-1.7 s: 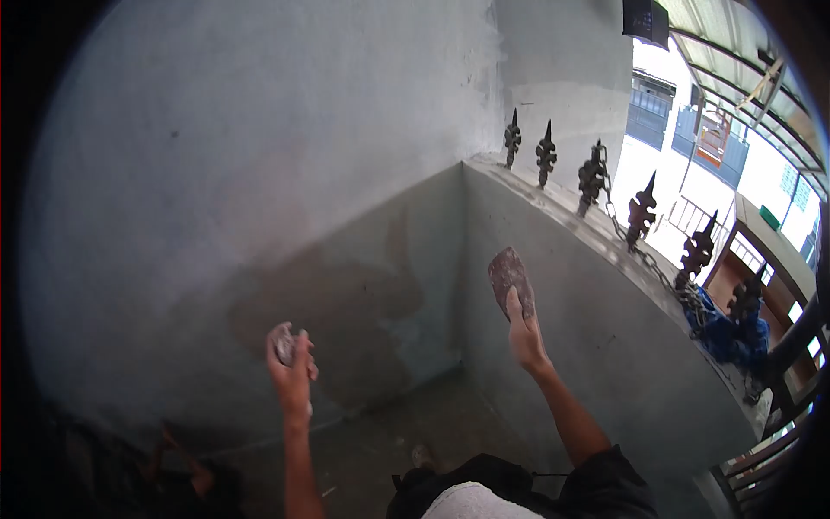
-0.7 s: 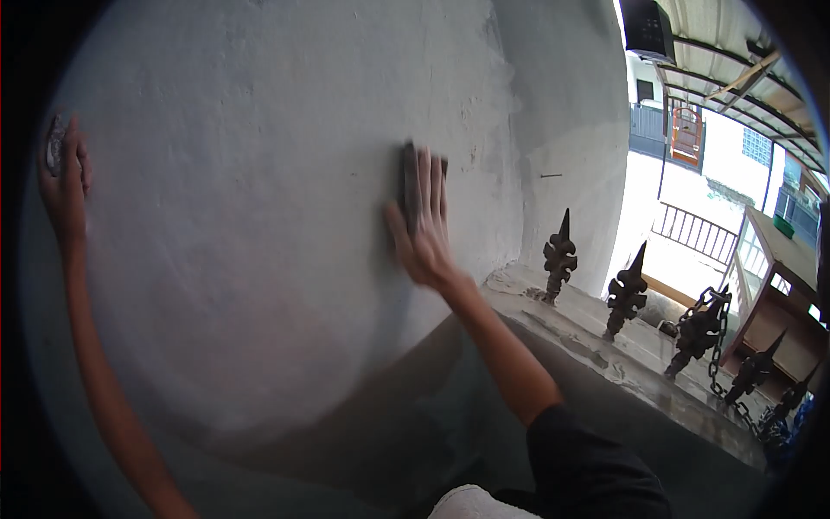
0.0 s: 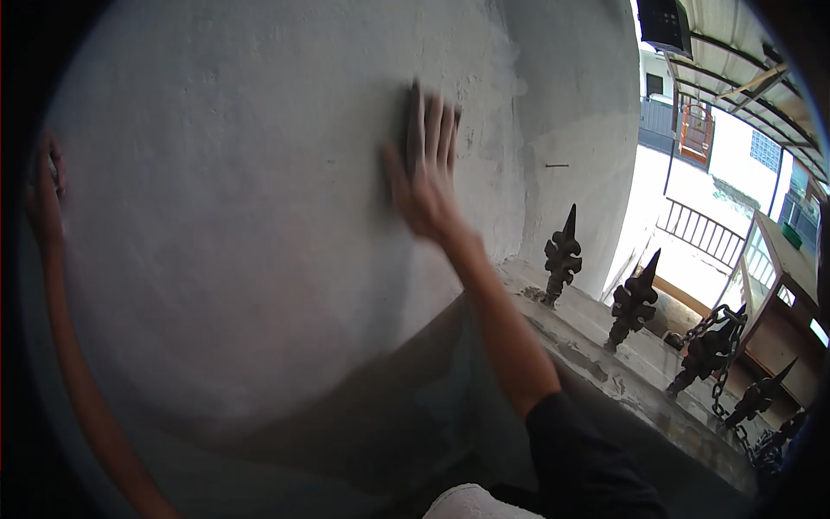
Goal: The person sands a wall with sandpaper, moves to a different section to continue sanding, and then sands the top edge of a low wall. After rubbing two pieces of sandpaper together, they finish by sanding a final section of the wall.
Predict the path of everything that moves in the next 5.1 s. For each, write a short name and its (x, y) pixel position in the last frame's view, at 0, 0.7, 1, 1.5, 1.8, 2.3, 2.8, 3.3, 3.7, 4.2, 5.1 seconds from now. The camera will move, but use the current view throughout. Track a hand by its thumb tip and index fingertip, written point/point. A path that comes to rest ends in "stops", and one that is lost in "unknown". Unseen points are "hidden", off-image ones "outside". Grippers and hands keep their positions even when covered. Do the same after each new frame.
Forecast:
flat reddish-brown sandpaper sheet: (432, 130) (445, 134) (453, 94) (436, 83) (380, 181) (314, 184) (273, 168) (216, 186) (220, 203) (225, 182) (207, 231)
small folded dusty sandpaper: (54, 169) (50, 179) (52, 175) (49, 180) hidden hidden hidden hidden hidden hidden (84, 401)
right hand: (380, 151)/(423, 98) (387, 155)/(445, 104) (396, 106)/(454, 66) (378, 93)/(435, 49) (314, 218)/(356, 137) (271, 254)/(291, 162) (260, 229)/(245, 163) (234, 236)/(188, 198) (219, 239)/(183, 197) (234, 227)/(194, 192) (224, 279)/(173, 255)

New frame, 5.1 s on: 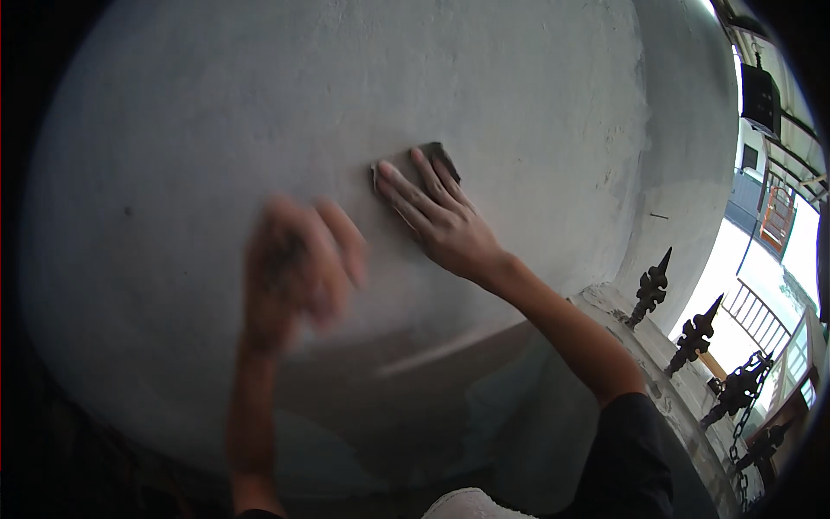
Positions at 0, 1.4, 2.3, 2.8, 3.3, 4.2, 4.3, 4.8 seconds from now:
flat reddish-brown sandpaper sheet: (416, 175) (327, 157) (259, 159) (226, 163) (223, 140) (315, 147) (308, 206) (334, 251)
small folded dusty sandpaper: (281, 257) (242, 503) (147, 448) (152, 442) (240, 466) outside outside (196, 304)
left hand: (307, 262)/(325, 248) outside (166, 512)/(138, 504) (131, 500)/(116, 498) (247, 514)/(257, 507) unknown
right hand: (410, 219)/(381, 182) (316, 224)/(288, 178) unknown

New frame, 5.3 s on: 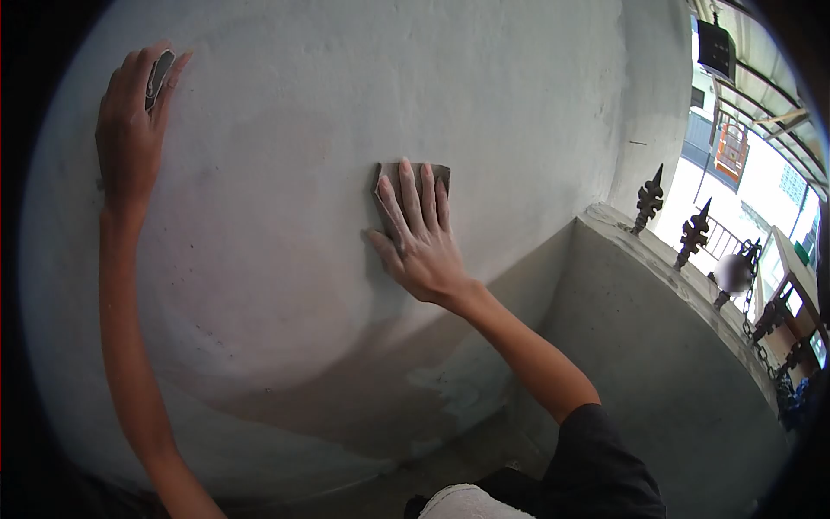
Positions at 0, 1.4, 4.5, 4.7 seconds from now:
flat reddish-brown sandpaper sheet: (414, 192) (521, 205) (580, 192) (551, 212)
small folded dusty sandpaper: (158, 79) (137, 94) hidden hidden
left hand: (170, 72)/(166, 50) (142, 91)/(150, 61) outside/(186, 2) outside/(185, 5)
right hand: (374, 217)/(396, 158) (496, 202)/(524, 172) (554, 209)/(574, 193) (527, 216)/(552, 193)

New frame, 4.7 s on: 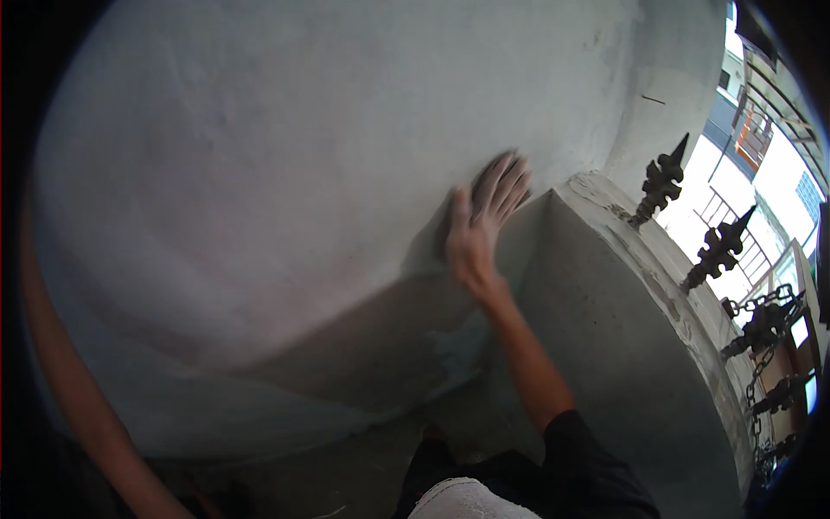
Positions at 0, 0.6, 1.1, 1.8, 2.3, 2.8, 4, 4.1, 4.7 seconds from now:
flat reddish-brown sandpaper sheet: (499, 186) (394, 101) (426, 144) (659, 409) (677, 476) hidden outside hidden outside
small folded dusty sandpaper: hidden hidden hidden hidden hidden (495, 503) (591, 508) (592, 507) (602, 505)
right hand: (458, 191)/(505, 156) (347, 156)/(344, 100) (387, 200)/(369, 157) (632, 421)/(666, 392) (656, 475)/(682, 464) unknown

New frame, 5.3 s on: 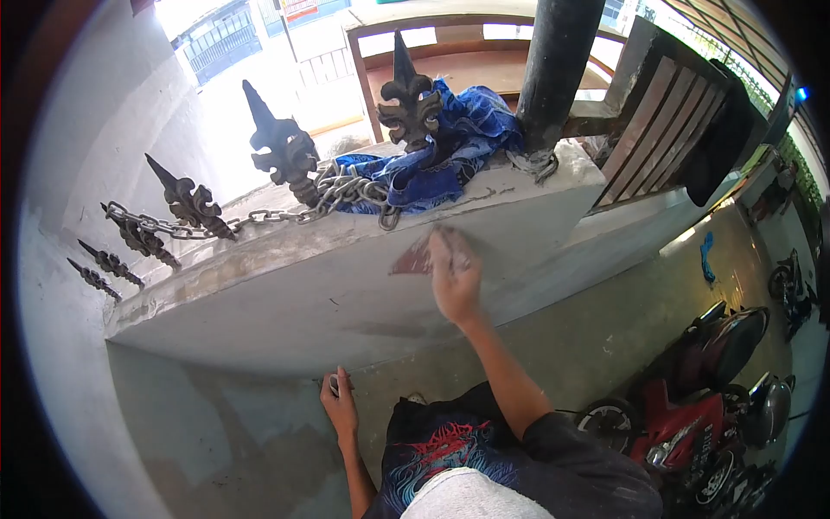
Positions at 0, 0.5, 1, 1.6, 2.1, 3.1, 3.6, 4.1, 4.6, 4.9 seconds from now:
flat reddish-brown sandpaper sheet: (428, 254) (438, 238) (435, 249) (396, 273) (404, 256) (320, 280) (305, 286) (307, 307) (300, 318) (282, 288)
small folded dusty sandpaper: (335, 385) (329, 390) (322, 395) (321, 391) (309, 380) (283, 390) (278, 393) stops
left hand: (338, 369)/(346, 385) (333, 374)/(342, 389) (327, 378)/(336, 391) (323, 376)/(333, 391) (314, 365)/(321, 379) (286, 377)/(295, 388) (281, 378)/(291, 390) stops
right hand: (437, 240)/(429, 236) (442, 231)/(438, 219) (439, 247)/(434, 236) (410, 260)/(405, 251) (413, 246)/(408, 239) (315, 283)/(316, 270) (302, 288)/(302, 279) (304, 304)/(306, 297) (293, 306)/(296, 302) (276, 291)/(281, 286)

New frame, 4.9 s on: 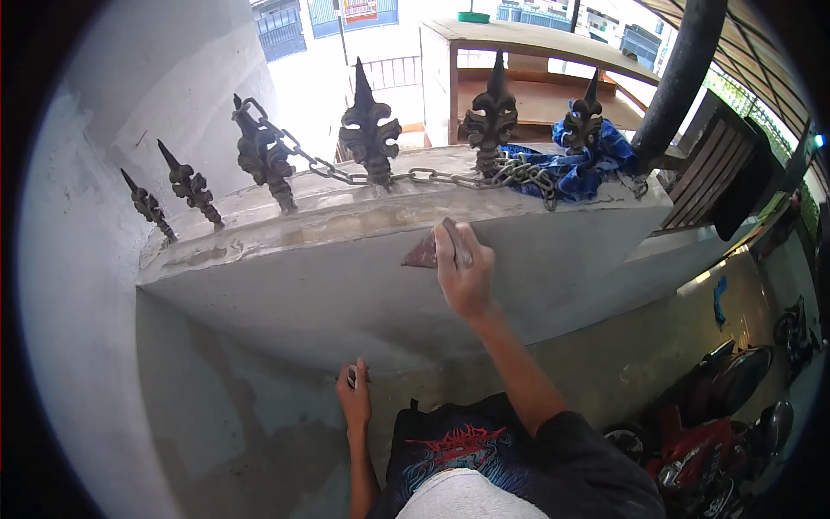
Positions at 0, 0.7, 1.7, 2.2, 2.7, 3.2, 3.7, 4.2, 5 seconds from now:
flat reddish-brown sandpaper sheet: (434, 248) (411, 287) (465, 253) (522, 236) (591, 232) (652, 227) (662, 226) (663, 226) (635, 289)
small folded dusty sandpaper: (351, 378) (349, 388) (352, 403) (382, 387) (434, 362) (511, 349) (545, 360) (550, 358) (570, 357)
left hand: (359, 362)/(365, 374) (355, 373)/(361, 385) (359, 387)/(367, 400) (392, 372)/(394, 387) (445, 347)/(445, 361) (521, 335)/(518, 349) (553, 345)/(550, 360) (557, 343)/(554, 358) (579, 342)/(574, 355)
right hand: (427, 250)/(431, 246) (398, 279)/(401, 274) (458, 251)/(461, 248) (518, 238)/(516, 229) (595, 227)/(592, 221) (653, 219)/(650, 218) (661, 223)/(661, 220) (663, 223)/(664, 222) (636, 280)/(630, 283)

